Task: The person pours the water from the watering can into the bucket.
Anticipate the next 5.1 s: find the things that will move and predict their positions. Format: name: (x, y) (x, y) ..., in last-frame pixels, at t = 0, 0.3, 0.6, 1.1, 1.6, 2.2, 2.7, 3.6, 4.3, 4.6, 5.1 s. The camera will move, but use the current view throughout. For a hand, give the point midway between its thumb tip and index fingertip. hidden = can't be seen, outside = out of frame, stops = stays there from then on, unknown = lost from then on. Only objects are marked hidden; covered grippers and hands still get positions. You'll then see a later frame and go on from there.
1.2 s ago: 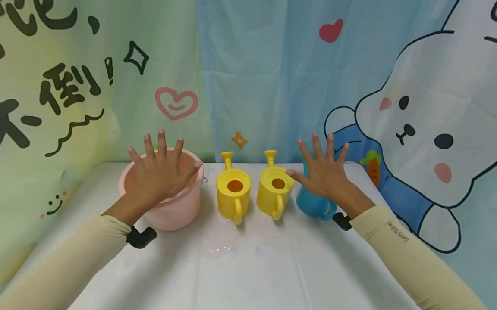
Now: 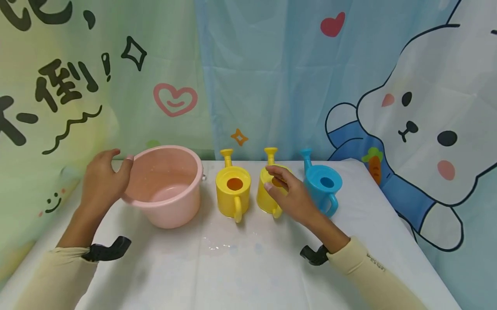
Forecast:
yellow watering can: (233, 191) (233, 191) (233, 191) (233, 191) (232, 190) (238, 188) (239, 189) (242, 183) (242, 180) (243, 178) (244, 174)
left hand: (134, 153) (121, 156) (128, 167) (140, 170) (143, 170) stops
right hand: (271, 176) (262, 189) (257, 196) (250, 203) (238, 203) (255, 198) (260, 197) (273, 188) (274, 173) (272, 167) (271, 159)

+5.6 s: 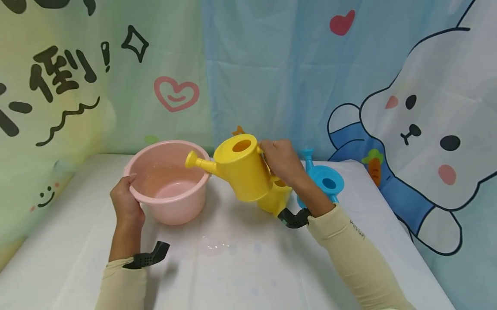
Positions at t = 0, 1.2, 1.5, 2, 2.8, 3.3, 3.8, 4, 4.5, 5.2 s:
yellow watering can: (244, 168) (249, 159) (250, 156) (249, 155) (247, 155) (245, 156) (245, 155) (246, 152) (243, 148) (241, 146)
right hand: (272, 153) (271, 136) (271, 134) (266, 132) (264, 130) (259, 132) (257, 130) (257, 128) (252, 123) (249, 121)

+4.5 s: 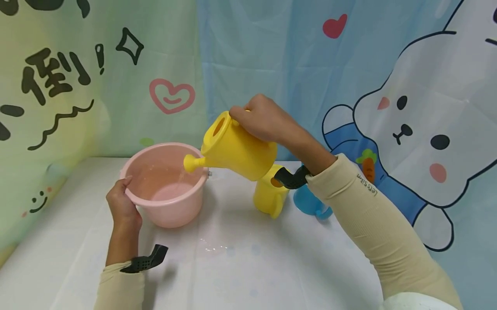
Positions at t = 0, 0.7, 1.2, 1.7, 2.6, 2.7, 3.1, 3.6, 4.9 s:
yellow watering can: (239, 149) (238, 147) (236, 150) (234, 150) (233, 147) (233, 148) (233, 149) (231, 147) (226, 141)
right hand: (248, 124) (246, 122) (240, 127) (238, 127) (234, 126) (233, 127) (233, 128) (230, 126) (228, 118)

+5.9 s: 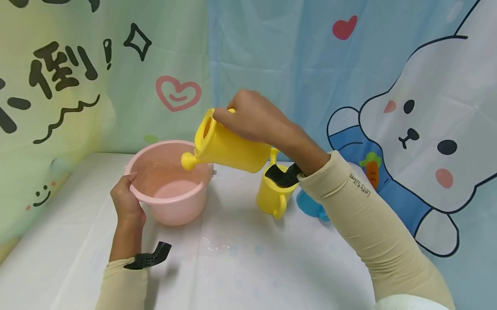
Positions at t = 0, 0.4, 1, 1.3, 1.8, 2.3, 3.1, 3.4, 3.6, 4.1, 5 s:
yellow watering can: (232, 144) (234, 144) (237, 154) (239, 155) (243, 158) (245, 166) (238, 171) (237, 177) (239, 182) (239, 188) (239, 192)
right hand: (237, 123) (242, 124) (259, 133) (266, 138) (276, 145) (278, 159) (263, 176) (261, 182) (260, 185) (259, 193) (255, 202)

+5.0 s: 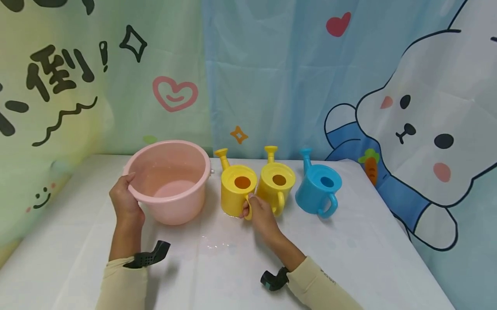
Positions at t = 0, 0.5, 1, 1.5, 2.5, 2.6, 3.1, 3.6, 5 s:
yellow watering can: (276, 186) (276, 186) (276, 186) (276, 186) (278, 185) (278, 185) (278, 188) (286, 188) (265, 167)
right hand: (253, 200) (256, 200) (267, 202) (300, 191) (281, 200) (282, 200) (298, 197) (310, 192) (310, 160)

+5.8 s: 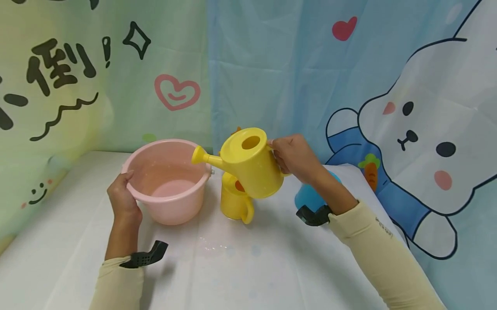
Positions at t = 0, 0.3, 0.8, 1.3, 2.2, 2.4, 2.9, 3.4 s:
yellow watering can: (252, 163) (252, 161) (250, 158) (249, 154) (246, 154) stops
right hand: (283, 151) (281, 147) (274, 141) (271, 137) (264, 137) stops

